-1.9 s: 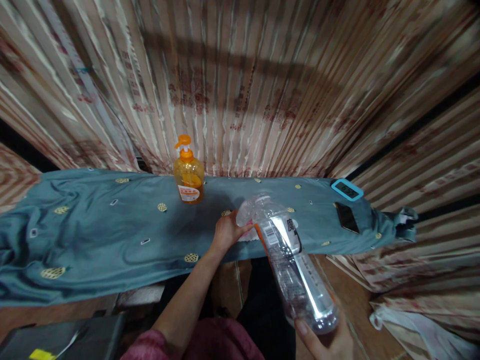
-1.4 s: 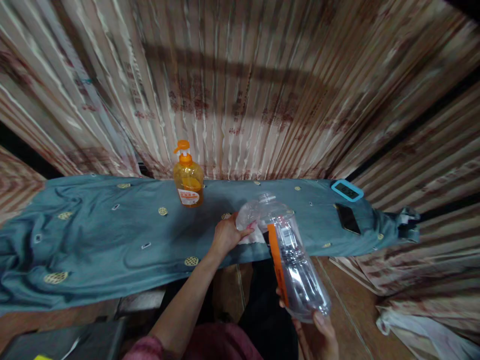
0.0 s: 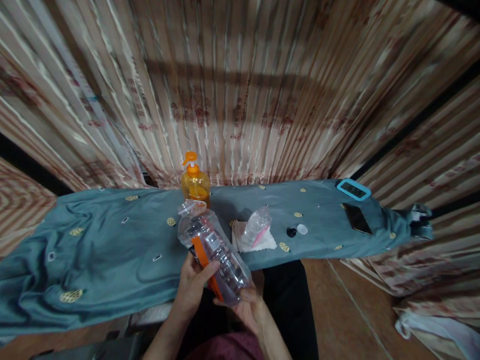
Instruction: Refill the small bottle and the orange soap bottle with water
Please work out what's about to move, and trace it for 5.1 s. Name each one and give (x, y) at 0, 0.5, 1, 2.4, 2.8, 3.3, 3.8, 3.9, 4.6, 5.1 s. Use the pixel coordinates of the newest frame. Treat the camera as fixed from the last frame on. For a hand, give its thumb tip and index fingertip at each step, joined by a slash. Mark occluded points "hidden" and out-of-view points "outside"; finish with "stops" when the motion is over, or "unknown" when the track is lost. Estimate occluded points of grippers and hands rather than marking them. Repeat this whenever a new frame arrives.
large clear water bottle with orange label: (213, 252) (192, 223) hidden (195, 227) stops
black bottle cap: (291, 232) (291, 232) (284, 230) hidden (265, 212) stops
left hand: (219, 258)/(209, 251) (208, 233)/(187, 220) unknown
right hand: (236, 292)/(228, 270) (288, 248)/(291, 244) (280, 235)/(282, 230) unknown

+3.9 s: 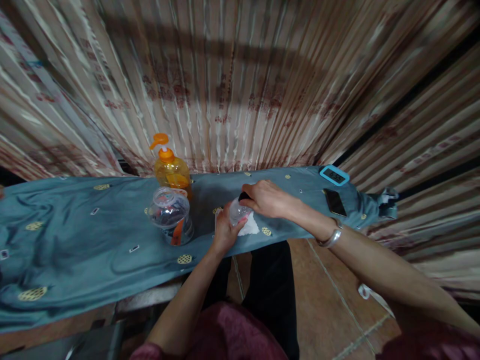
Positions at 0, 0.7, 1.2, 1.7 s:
white translucent bottle cap: (284, 214) (284, 214) (282, 216) (272, 219)
left hand: (245, 219)/(237, 203) (244, 220)/(236, 202) (244, 224)/(233, 201) (240, 229)/(231, 208)
right hand: (240, 201)/(245, 201) (283, 215)/(289, 207) (276, 214)/(279, 210) (265, 218)/(268, 213)

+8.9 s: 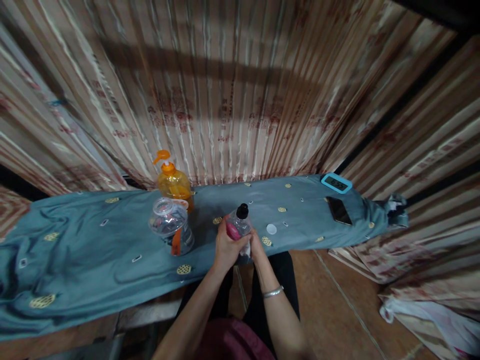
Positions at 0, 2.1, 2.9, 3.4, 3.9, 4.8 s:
small clear bottle with pink label: (237, 226) (266, 180) (265, 187) stops
black bottle cap: (242, 211) (272, 167) stops
white paper tissue: (246, 249) (242, 249) (241, 246) (239, 244) (232, 240) (230, 240)
left hand: (248, 235)/(233, 215) (270, 202)/(260, 184) (230, 248)/(224, 231) (230, 241)/(229, 228) (220, 238)/(214, 221) (193, 276)/(198, 268)
right hand: (239, 217)/(235, 221) (263, 185)/(263, 187) (259, 194)/(265, 193) (243, 233)/(248, 227) (241, 231)/(250, 220) (217, 237)/(224, 222)

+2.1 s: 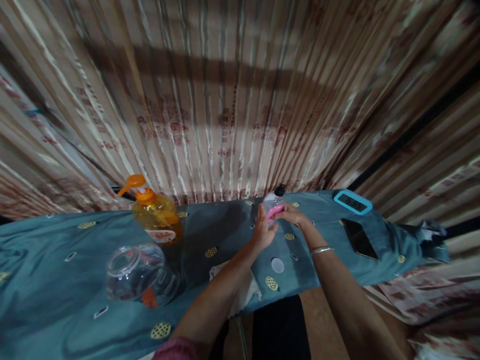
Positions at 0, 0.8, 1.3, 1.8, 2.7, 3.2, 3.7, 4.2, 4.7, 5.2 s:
small clear bottle with pink label: (272, 205) (270, 211) (268, 217) stops
white paper tissue: (241, 287) (240, 285) (238, 281) (230, 279) (225, 286) (236, 299) stops
orange soap bottle: (159, 220) (159, 220) (159, 220) (159, 220) (159, 220) (159, 220) (183, 244) (218, 279) (222, 267) (226, 258)
orange soap pump with tube: (140, 190) (140, 190) (140, 190) (140, 190) (140, 190) (140, 190) (177, 213) (230, 247) (231, 238) (230, 239)
left hand: (276, 226)/(265, 203) (227, 289)/(221, 264) (228, 278)/(227, 258) (215, 274)/(209, 250) (176, 335)/(185, 319) (166, 300)/(135, 276) (164, 306)/(140, 281) (226, 292)/(200, 253) (237, 273)/(221, 250) (238, 269)/(221, 246)
right hand: (268, 205)/(268, 207) (263, 214)/(270, 212) (243, 266)/(249, 257) (242, 265)/(253, 249) (212, 274)/(220, 253) (170, 226)/(185, 202) unknown

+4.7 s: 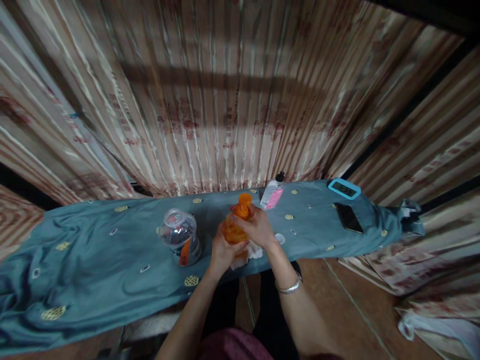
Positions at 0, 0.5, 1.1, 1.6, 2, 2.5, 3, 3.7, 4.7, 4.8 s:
orange soap pump with tube: (244, 205) (244, 202) (248, 204) (250, 203) (248, 203) (258, 190) (267, 172) (445, 200) (302, 229) (299, 227)
right hand: (227, 214)/(231, 210) (245, 213)/(246, 205) (239, 210)/(242, 202) (241, 209)/(245, 203) (240, 209)/(242, 202) (248, 202)/(251, 194) (255, 185)/(261, 174) (412, 201)/(424, 206) (301, 233)/(305, 223) (294, 236)/(300, 223)

